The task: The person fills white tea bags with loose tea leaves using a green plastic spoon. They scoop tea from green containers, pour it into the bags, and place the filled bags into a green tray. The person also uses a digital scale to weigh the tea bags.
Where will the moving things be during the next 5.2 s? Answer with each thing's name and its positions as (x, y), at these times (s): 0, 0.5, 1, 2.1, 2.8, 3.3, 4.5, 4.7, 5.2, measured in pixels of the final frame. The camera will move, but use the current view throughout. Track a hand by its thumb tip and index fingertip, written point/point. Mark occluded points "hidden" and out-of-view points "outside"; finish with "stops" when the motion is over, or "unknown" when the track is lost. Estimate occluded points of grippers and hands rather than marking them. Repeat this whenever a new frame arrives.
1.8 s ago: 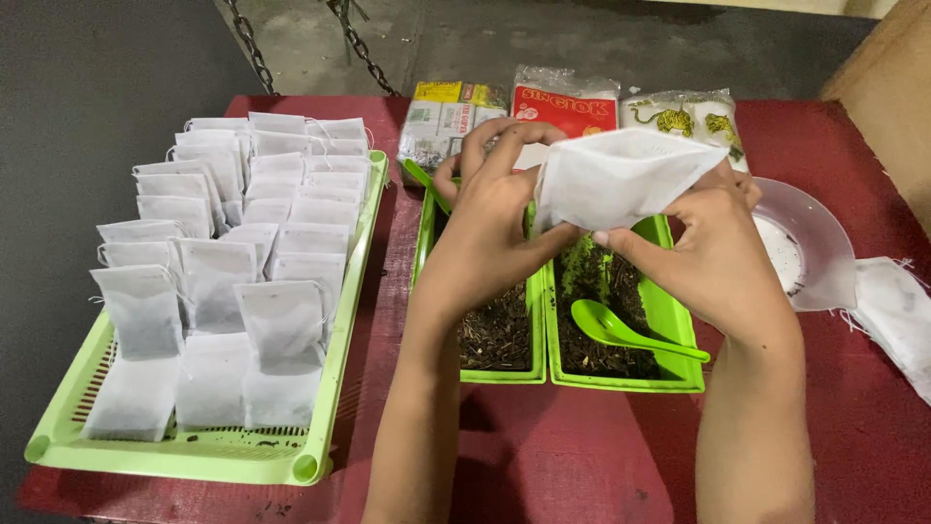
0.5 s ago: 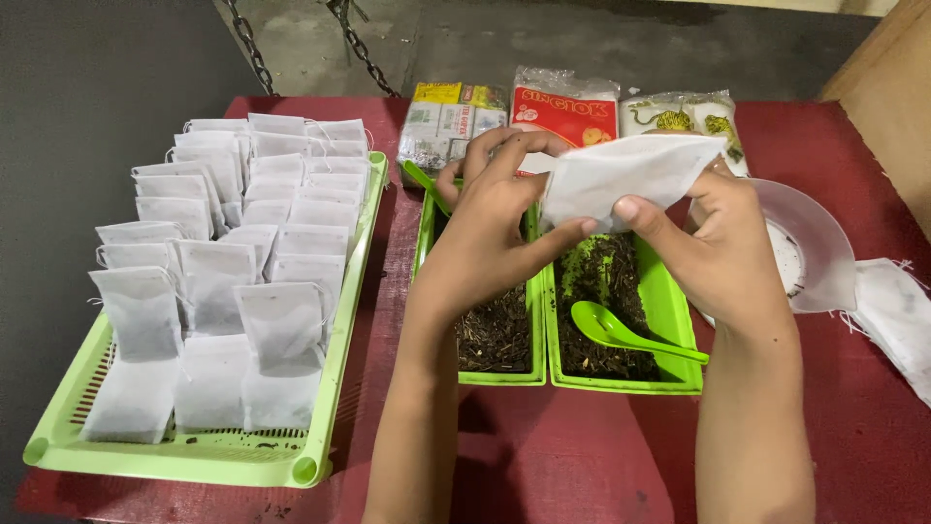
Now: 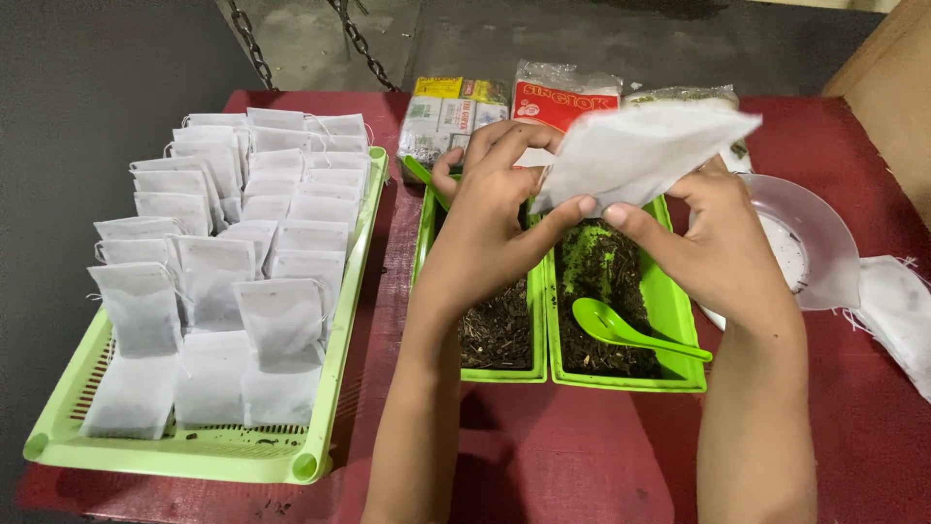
white drawstring tea bag: (637, 157) (649, 167) (646, 168) (643, 165) (617, 222) (617, 208) (612, 235) (597, 214) (592, 228)
left hand: (594, 205)/(564, 215) (605, 217)/(571, 218) (597, 202)/(567, 214) (612, 246)/(559, 244) (579, 208)/(602, 189) (587, 206)/(587, 200) (598, 203)/(578, 194) (577, 181)/(565, 173) (598, 216)/(571, 189)
right hand: (612, 208)/(605, 192) (617, 203)/(611, 184) (626, 193)/(620, 169) (621, 202)/(625, 154) (607, 231)/(606, 189) (637, 198)/(630, 183) (611, 200)/(630, 196) (632, 201)/(625, 168) (619, 199)/(632, 193)

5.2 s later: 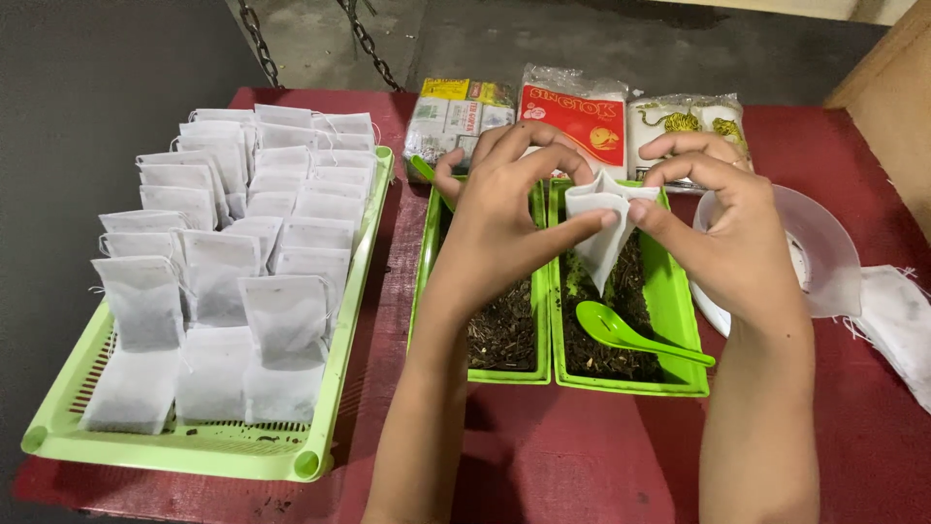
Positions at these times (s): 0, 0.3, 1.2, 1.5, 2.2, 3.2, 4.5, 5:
white drawstring tea bag: (602, 230) (596, 233) (591, 217) (563, 204) (557, 201) (559, 199) (572, 206) (572, 212)
green plastic spoon: (631, 336) (631, 336) (631, 336) (631, 336) (629, 244) (599, 240) hidden (631, 281)
left hand: (609, 218)/(582, 190) (592, 203)/(586, 202) (559, 259)/(564, 218) (504, 241)/(517, 219) (502, 238)/(516, 210) (501, 246)/(518, 205) (511, 252)/(529, 216) (509, 252)/(522, 228)
right hand: (629, 202)/(642, 196) (621, 219)/(622, 185) (642, 213)/(652, 201) (655, 312)/(649, 297) (646, 238)/(688, 241) (622, 251)/(608, 241) (604, 241)/(619, 235) (644, 274)/(669, 262)

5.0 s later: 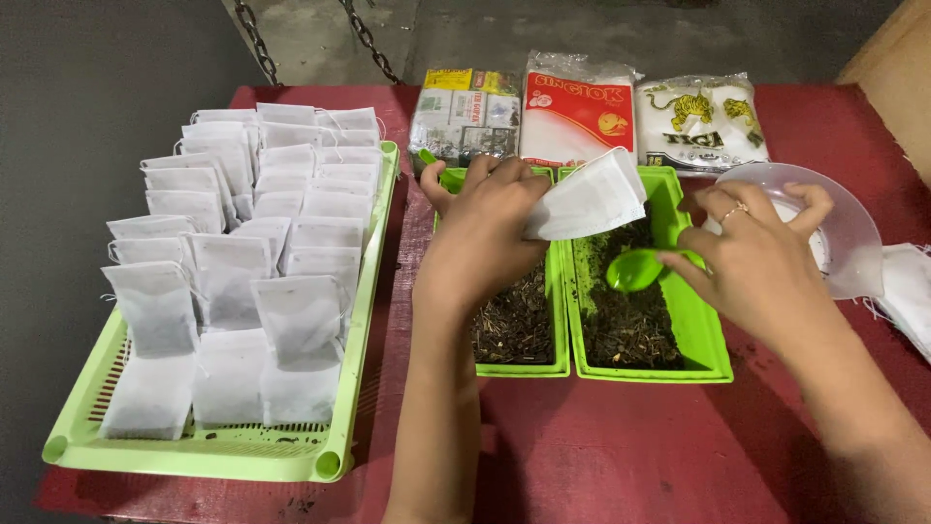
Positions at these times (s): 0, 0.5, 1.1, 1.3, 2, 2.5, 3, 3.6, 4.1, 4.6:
white drawstring tea bag: (586, 198) (592, 202) (593, 205) (588, 211) (554, 203) (578, 217) (608, 225) (609, 209) (602, 197) (593, 167)
green plastic spoon: (652, 266) (645, 311) (665, 303) (685, 283) (697, 197) (726, 186) (713, 195) (714, 180) (759, 152) (762, 177)
left hand: (522, 241)/(535, 216) (526, 245)/(542, 218) (527, 248)/(541, 222) (527, 249)/(534, 233) (503, 240)/(509, 229) (517, 247)/(531, 238) (579, 269)/(561, 244) (594, 261)/(572, 217) (577, 239)/(564, 196) (585, 209)/(556, 197)
right hand: (660, 259)/(685, 246) (646, 330)/(665, 319) (678, 275)/(682, 292) (712, 250)/(709, 258) (764, 141)/(754, 176) (810, 135)/(790, 160) (759, 141)/(776, 184) (746, 150)/(770, 174) (847, 134)/(853, 160) (817, 128)/(815, 171)

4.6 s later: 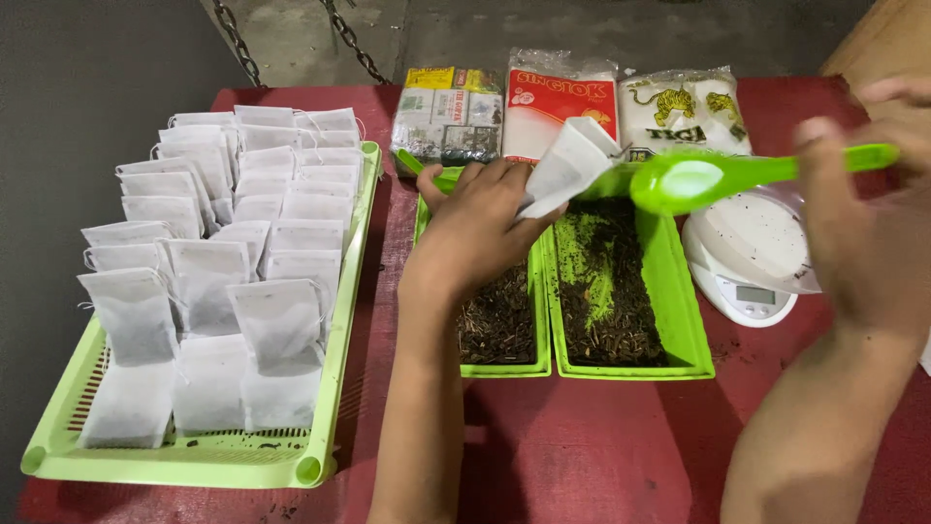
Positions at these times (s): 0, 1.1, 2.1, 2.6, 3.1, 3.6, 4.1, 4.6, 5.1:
white drawstring tea bag: (567, 167) (601, 159) (607, 146) (629, 123) (634, 162) (627, 169) (618, 156) (614, 164) (632, 151)
green plastic spoon: (735, 175) (611, 291) stops
left hand: (559, 210)/(532, 198) (587, 174)/(615, 152) (598, 199)/(581, 164) (599, 213)/(580, 184) (577, 209)/(570, 183) (605, 223)/(583, 169) (606, 214)/(590, 183) (597, 193)/(579, 202) (598, 188)/(593, 186)
right hand: (788, 124)/(788, 168) (619, 203)/(591, 183) (604, 210)/(602, 188) (611, 199)/(613, 174) (622, 200)/(616, 149) (625, 190)/(630, 162) (641, 172)/(630, 182) (637, 176)/(616, 169) (632, 178)/(633, 152)

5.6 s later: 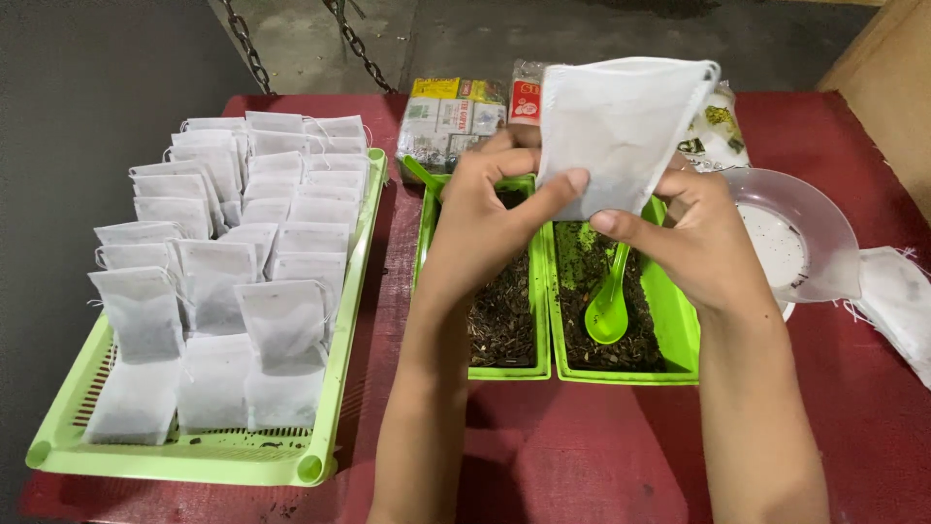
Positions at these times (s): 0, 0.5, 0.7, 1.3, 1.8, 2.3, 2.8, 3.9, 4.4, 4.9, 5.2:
white drawstring tea bag: (615, 135) (606, 138) (621, 149) (614, 165) (614, 156) (619, 167) (600, 182) (610, 172) (614, 161) (606, 164) (587, 193)
left hand: (584, 179)/(589, 178) (593, 200)/(586, 186) (597, 214)/(585, 193) (583, 240)/(575, 221) (591, 217)/(574, 218) (588, 212)/(582, 203) (580, 202)/(579, 196) (606, 209)/(594, 205) (591, 194)/(587, 191) (562, 190)/(549, 192) (545, 204)/(535, 202)
right hand: (593, 217)/(595, 195) (587, 226)/(583, 205) (589, 224)/(591, 214) (611, 210)/(609, 200) (596, 219)/(598, 209) (608, 208)/(612, 203) (616, 197)/(630, 202) (625, 179)/(613, 174) (623, 191)/(621, 169) (625, 185)/(621, 176) (609, 201)/(625, 206)

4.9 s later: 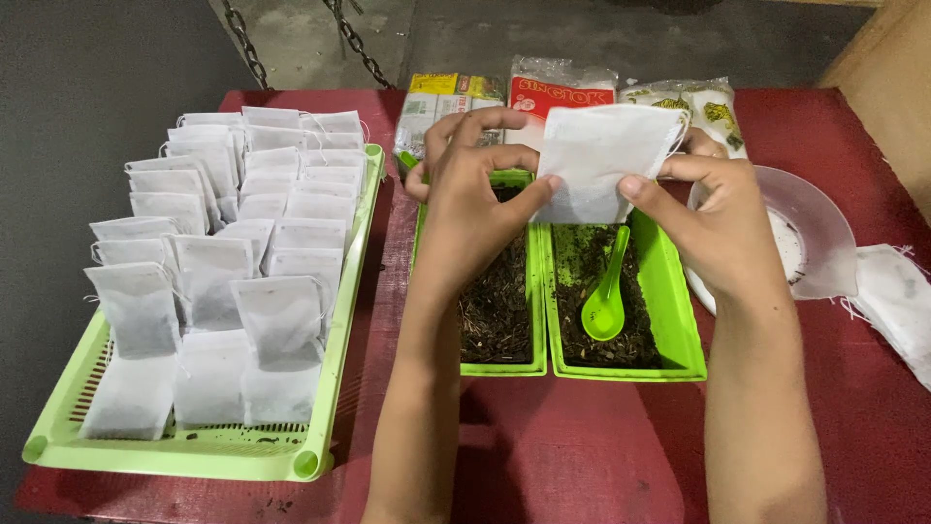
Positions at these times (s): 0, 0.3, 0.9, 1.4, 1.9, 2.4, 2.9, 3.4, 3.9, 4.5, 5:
white drawstring tea bag: (602, 160) (584, 189) (583, 196) (723, 172) (808, 194) (770, 198) (763, 200) (764, 200) (787, 205) (795, 221) (691, 194)
left hand: (558, 186)/(545, 188) (542, 200)/(532, 198) (537, 209)/(529, 211) (670, 176)/(665, 172) (752, 190)/(752, 192) (731, 181)/(727, 161) (728, 173)/(714, 170) (738, 168)/(732, 170) (758, 205)/(748, 199) (746, 219)/(742, 213) (640, 196)/(632, 190)
right hand: (621, 181)/(618, 172) (606, 197)/(622, 202) (617, 206)/(628, 200) (760, 194)/(779, 184) (845, 216)/(855, 206) (856, 216)/(863, 200) (831, 194)/(833, 180) (814, 188)/(812, 176) (815, 228)/(822, 215) (834, 240)/(844, 230) (737, 215)/(745, 203)

